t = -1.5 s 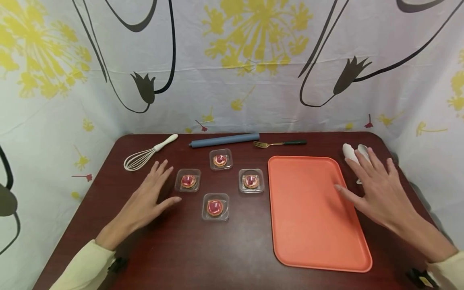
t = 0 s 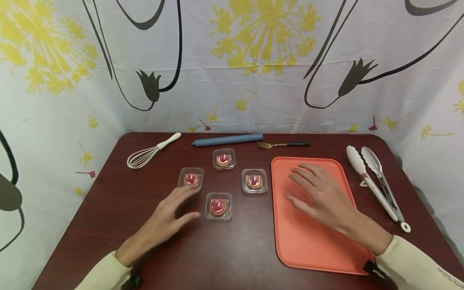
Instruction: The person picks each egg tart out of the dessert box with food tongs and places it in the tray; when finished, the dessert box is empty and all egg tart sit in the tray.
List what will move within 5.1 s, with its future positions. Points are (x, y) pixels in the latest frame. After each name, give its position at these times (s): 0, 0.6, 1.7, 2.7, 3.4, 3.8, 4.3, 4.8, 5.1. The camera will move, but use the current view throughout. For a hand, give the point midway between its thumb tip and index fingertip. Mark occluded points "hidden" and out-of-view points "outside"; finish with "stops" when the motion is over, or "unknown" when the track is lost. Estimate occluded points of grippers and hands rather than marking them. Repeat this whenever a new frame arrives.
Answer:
left hand: (203, 202) (209, 206) (214, 207) (217, 208) (217, 207) (217, 206) (217, 205) (211, 194) (211, 199)
right hand: (292, 186) (268, 194) (239, 207) (227, 209) (225, 208) (226, 207) (228, 201) (228, 201) (232, 202)

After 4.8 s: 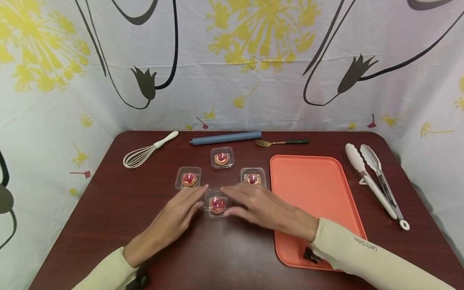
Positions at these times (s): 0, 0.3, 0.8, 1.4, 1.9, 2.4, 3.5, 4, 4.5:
clear plastic dessert box lid: (215, 201) (217, 202) (219, 209) (222, 227) (224, 236) (220, 234) stops
left hand: (210, 195) (209, 199) (214, 208) (216, 221) (216, 231) (216, 228) (206, 219) (208, 198) (231, 187)
right hand: (226, 202) (231, 203) (235, 202) (236, 213) (234, 223) (232, 225) (239, 213) (254, 198) (265, 187)

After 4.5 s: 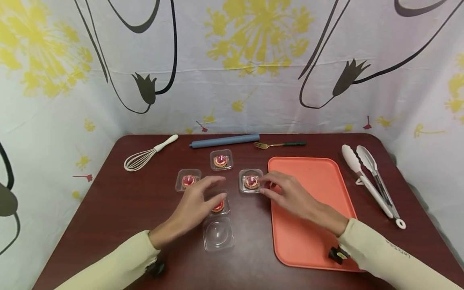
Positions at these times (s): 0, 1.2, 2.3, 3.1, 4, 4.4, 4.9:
left hand: (230, 188) (248, 178) (252, 179) (252, 179) (253, 180) (253, 180) (253, 174)
right hand: (263, 187) (262, 184) (260, 182) (260, 182) (260, 181) (261, 180) (262, 174)

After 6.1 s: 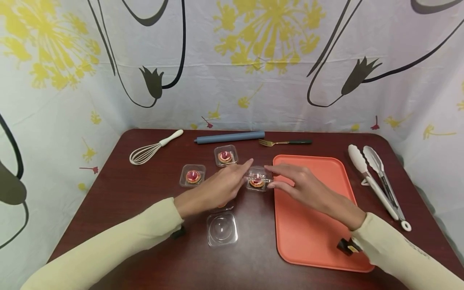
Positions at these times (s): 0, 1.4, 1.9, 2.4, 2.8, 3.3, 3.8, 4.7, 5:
clear plastic dessert box lid: (258, 175) (260, 195) (258, 199) (259, 198) (258, 204) stops
left hand: (255, 168) (253, 195) (252, 197) (253, 190) (252, 195) (251, 197) (250, 197) (227, 171) (221, 165)
right hand: (272, 177) (276, 193) (275, 196) (276, 196) (273, 198) (271, 201) (271, 201) (270, 169) (260, 163)

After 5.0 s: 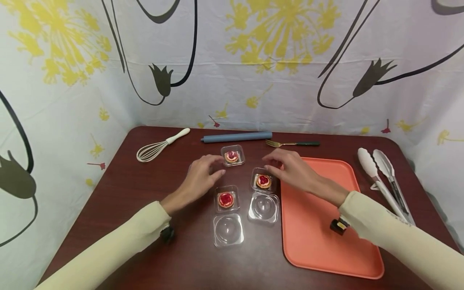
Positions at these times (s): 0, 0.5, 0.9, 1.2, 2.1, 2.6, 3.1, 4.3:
left hand: (228, 165) (228, 157) (230, 157) (231, 157) (236, 155) (236, 155) (236, 155) (231, 141)
right hand: (268, 164) (254, 159) (247, 155) (243, 153) (242, 156) (243, 156) (242, 157) (245, 146)

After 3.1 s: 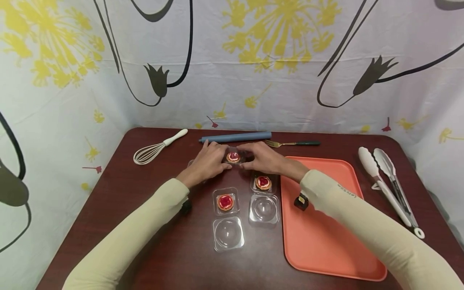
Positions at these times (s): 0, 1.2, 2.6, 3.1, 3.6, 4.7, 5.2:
clear plastic dessert box lid: (233, 155) (233, 149) (235, 165) (233, 174) (231, 177) (232, 171) (234, 176)
left hand: (234, 156) (230, 142) (230, 166) (229, 170) (226, 166) (226, 166) (228, 170)
right hand: (241, 158) (244, 147) (250, 169) (250, 170) (249, 166) (246, 164) (248, 170)

